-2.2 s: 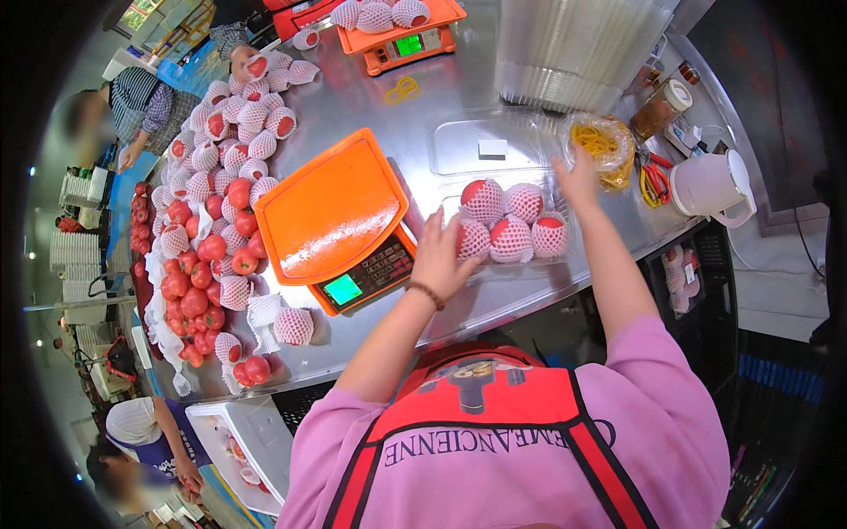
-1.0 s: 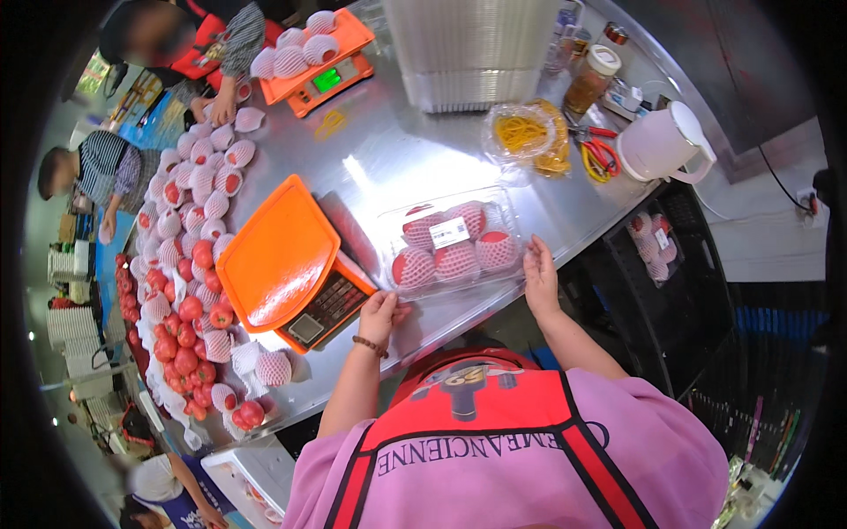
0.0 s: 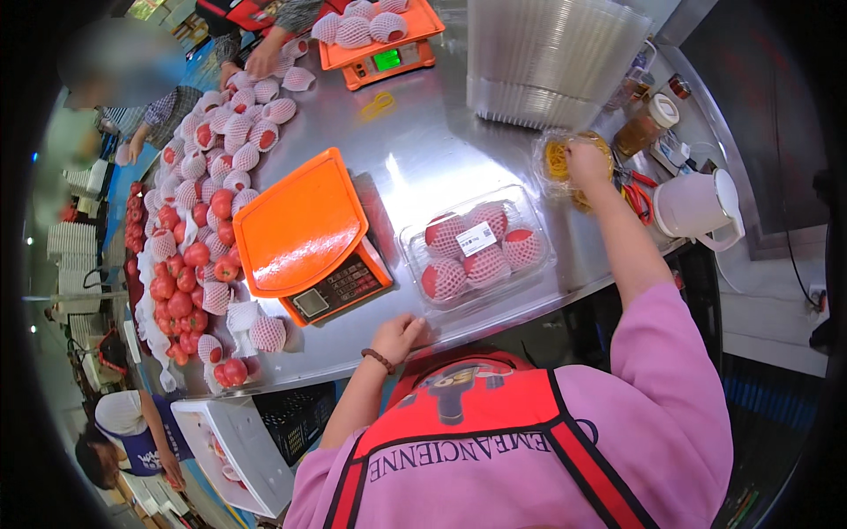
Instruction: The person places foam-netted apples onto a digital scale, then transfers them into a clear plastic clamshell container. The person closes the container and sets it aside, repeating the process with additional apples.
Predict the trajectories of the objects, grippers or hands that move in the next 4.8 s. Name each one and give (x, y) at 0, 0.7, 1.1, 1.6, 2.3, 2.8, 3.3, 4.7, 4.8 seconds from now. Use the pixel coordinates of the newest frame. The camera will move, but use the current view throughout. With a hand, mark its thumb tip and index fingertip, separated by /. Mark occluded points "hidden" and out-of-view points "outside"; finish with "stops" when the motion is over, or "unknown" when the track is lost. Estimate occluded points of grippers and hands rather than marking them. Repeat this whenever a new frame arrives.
clear clamshell box filled with netted apples: (476, 247) (476, 247) (476, 247) (476, 247) (475, 250) (471, 276) (481, 279) (664, 359) (663, 358)
yellow rubber band: hidden (520, 294) (533, 313) (528, 260) hidden hidden hidden hidden hidden
left hand: (421, 320)/(417, 329) (512, 299)/(514, 289) (524, 301)/(520, 301) (503, 264)/(496, 248) (540, 268)/(542, 259) (528, 222)/(529, 221) (442, 230)/(457, 242) (603, 339)/(625, 320) (603, 339)/(627, 319)
right hand: (568, 155)/(570, 154) (527, 306)/(524, 288) (551, 337)/(546, 332) (529, 269)/(555, 258) (514, 259)/(533, 248) (509, 276)/(529, 265) (535, 269)/(549, 258) (662, 368)/(653, 364) (662, 365)/(654, 360)

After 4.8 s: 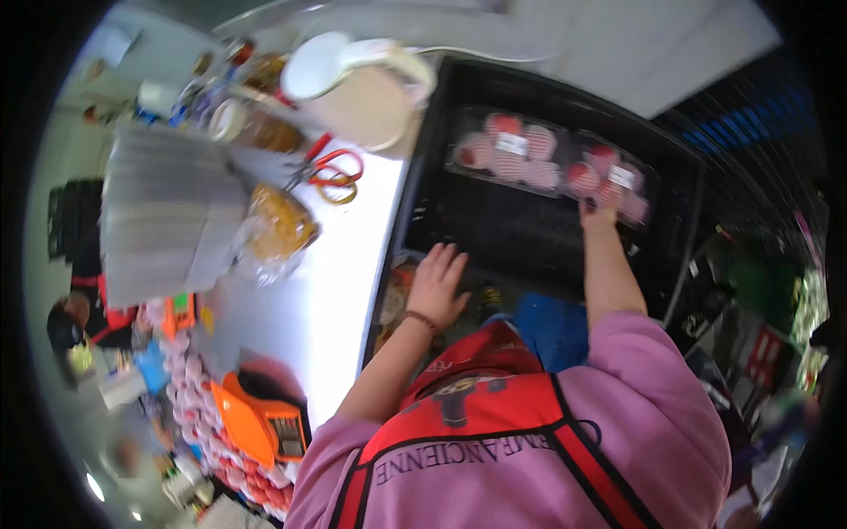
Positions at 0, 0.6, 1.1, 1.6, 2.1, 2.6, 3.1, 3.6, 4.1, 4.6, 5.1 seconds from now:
large foam-netted apple: (281, 487) (281, 487) (300, 484) (293, 486) (232, 443) (238, 440) stops
foam-netted apple: (278, 476) (278, 476) (278, 476) (278, 476) (278, 476) (285, 467) (268, 482) (242, 448) (247, 452) stops
foam-netted apple: hidden hidden hidden hidden hidden hidden hidden (226, 421) (231, 415) (206, 406) (213, 409)
left hand: (465, 293)/(463, 255) (346, 364)/(324, 347) (311, 473)/(304, 480) (296, 477)/(297, 472) (255, 424)/(232, 427) (290, 462)/(283, 474) (270, 480)/(268, 486) (261, 449)/(240, 450) (265, 447)/(243, 453) (463, 493)/(470, 502) (509, 481)/(516, 489)
right hand: (615, 189)/(605, 190) (554, 145)/(561, 144) (169, 295)/(158, 282) (264, 443)/(258, 440) (243, 427)/(229, 422) (217, 409)/(213, 404) (228, 408)/(217, 413) (234, 402)/(224, 414) (240, 394)/(231, 407) (207, 372)/(194, 381) (281, 490)/(276, 497)

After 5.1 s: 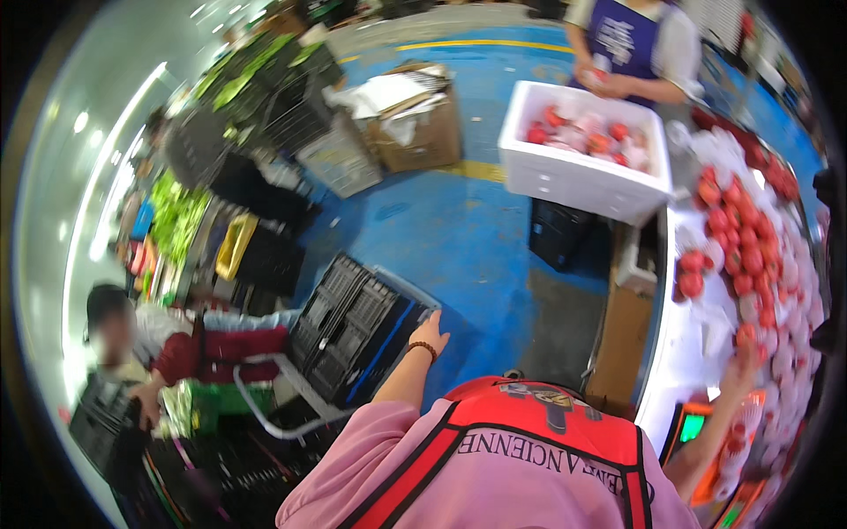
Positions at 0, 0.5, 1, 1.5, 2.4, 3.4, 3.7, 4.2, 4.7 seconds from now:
foam-netted apple: (739, 479) (733, 480) (727, 480) stops
foam-netted apple: (708, 255) (708, 255) (708, 255) (707, 253) (770, 403) (747, 456) stops
foam-netted apple: hidden hidden hidden hidden (791, 363) (779, 355) (776, 353) (754, 425) (754, 425)
left hand: (448, 335)/(437, 312) (423, 425)/(415, 419) (473, 304)/(471, 291) (703, 259)/(707, 240) (758, 414)/(780, 396) (747, 348)/(758, 335) (768, 362)/(777, 355) (765, 404)/(776, 400) (689, 322)/(688, 310)
right hand: (735, 361)/(747, 342) (478, 366)/(471, 344) (602, 388)/(610, 370) (655, 463)/(664, 450) (700, 487)/(724, 485) (673, 507)/(686, 515) (673, 508)/(684, 519) unknown

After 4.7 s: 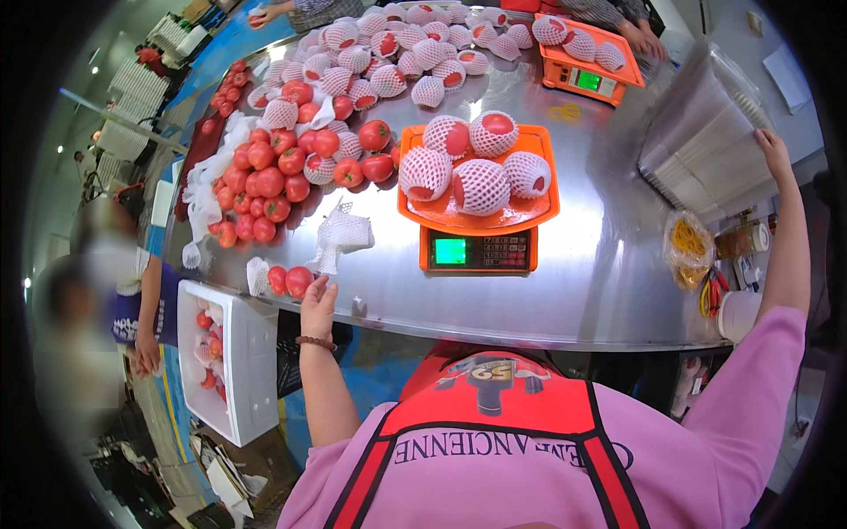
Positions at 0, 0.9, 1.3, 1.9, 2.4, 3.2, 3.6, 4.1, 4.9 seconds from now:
foam-netted apple: (319, 168) (319, 168) (319, 168) (330, 177) (340, 185) (322, 186) (330, 194) (337, 201) (337, 201)
left hand: (334, 282)/(328, 274) (366, 273)/(354, 265) (336, 208)/(317, 198) (351, 152)/(342, 138) (352, 181)/(340, 154) (316, 181)/(307, 169) (326, 187)/(317, 180) (343, 129)/(345, 124) (430, 109)/(436, 83)
right hand: (757, 129)/(756, 131) (591, 283)/(594, 281) (577, 226)/(580, 221) (558, 202)/(565, 187) (534, 206)/(535, 164) (528, 211)/(537, 166) (527, 210)/(538, 166) (526, 211)/(540, 168) (526, 219)/(537, 167)

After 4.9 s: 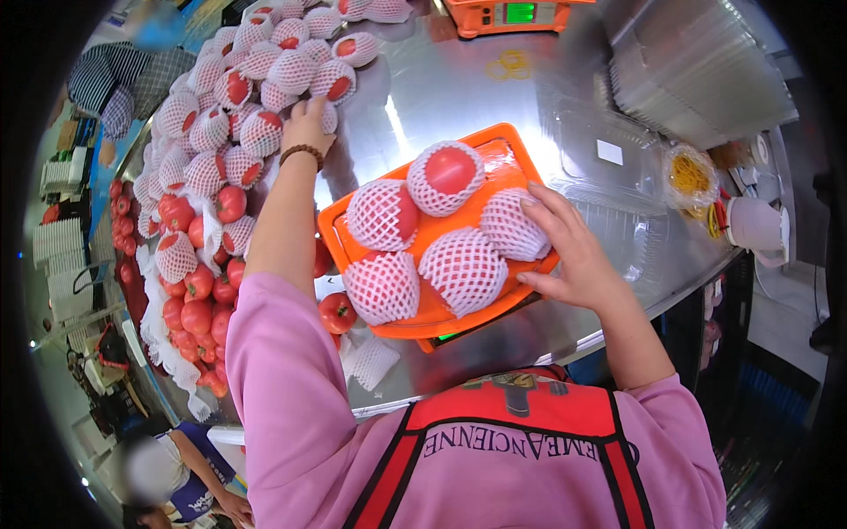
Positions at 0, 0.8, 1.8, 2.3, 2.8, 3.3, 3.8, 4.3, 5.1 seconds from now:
foam-netted apple: (445, 177) (506, 125) (632, 230) (581, 284) (520, 289) (519, 279) stops
foam-netted apple: (383, 214) (383, 214) (383, 214) (383, 214) (372, 202) (310, 214) (296, 396) (296, 302) (370, 232)
foam-netted apple: (322, 116) (422, 160) (446, 193) stops
left hand: (330, 134)/(320, 98) (442, 172)/(400, 115) (286, 290)/(275, 275) (472, 282)/(443, 243) (372, 221)/(324, 186) (319, 216)/(286, 180) (283, 406)/(278, 380) (328, 286)/(260, 267) (405, 280)/(342, 234)
right hand: (527, 271)/(524, 206) (527, 94)/(491, 99) (674, 219)/(616, 191) (619, 263)/(567, 252) (511, 306)/(519, 274) (573, 282)/(603, 228) (577, 264)/(585, 225) (575, 292)/(575, 263) (539, 283)/(542, 252)

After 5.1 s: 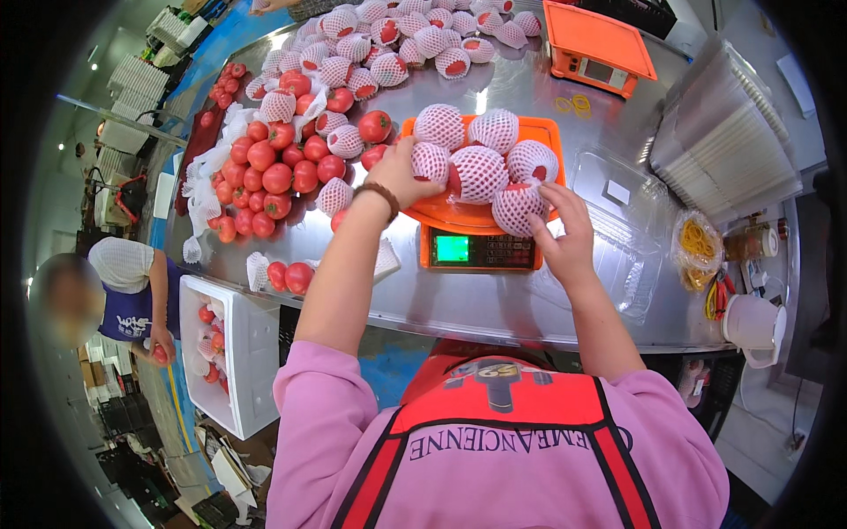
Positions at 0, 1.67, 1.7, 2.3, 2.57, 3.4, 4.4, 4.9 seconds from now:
large foam-netted apple: (476, 175) (478, 172) (479, 173) (610, 246) stops
foam-netted apple: (427, 164) (340, 266) stops
foam-netted apple: (532, 163) (532, 163) (532, 163) (532, 163) (532, 163) (615, 294) (604, 286) hidden
foam-netted apple: (520, 209) (514, 211) (522, 213) (632, 253) (639, 254) stops
foam-netted apple: (439, 128) (439, 128) (439, 128) (439, 128) (439, 128) (439, 128) (527, 156) (643, 295)
foam-netted apple: (494, 131) (494, 131) (494, 131) (494, 131) (494, 131) (565, 184) (578, 270) (578, 270)
left hand: (438, 190)/(411, 142) (477, 194)/(462, 148) (476, 195)/(459, 150) (594, 268)/(607, 229) (591, 267)/(604, 224) (562, 204)/(577, 167) (524, 179)/(516, 130) (628, 314)/(644, 278)
right hand: (534, 219)/(543, 191) (504, 232)/(529, 182) (509, 233)/(536, 183) (620, 264)/(646, 238) (627, 255)/(653, 226) (605, 314)/(622, 278) (617, 307)/(642, 285) (648, 319)/(661, 307)

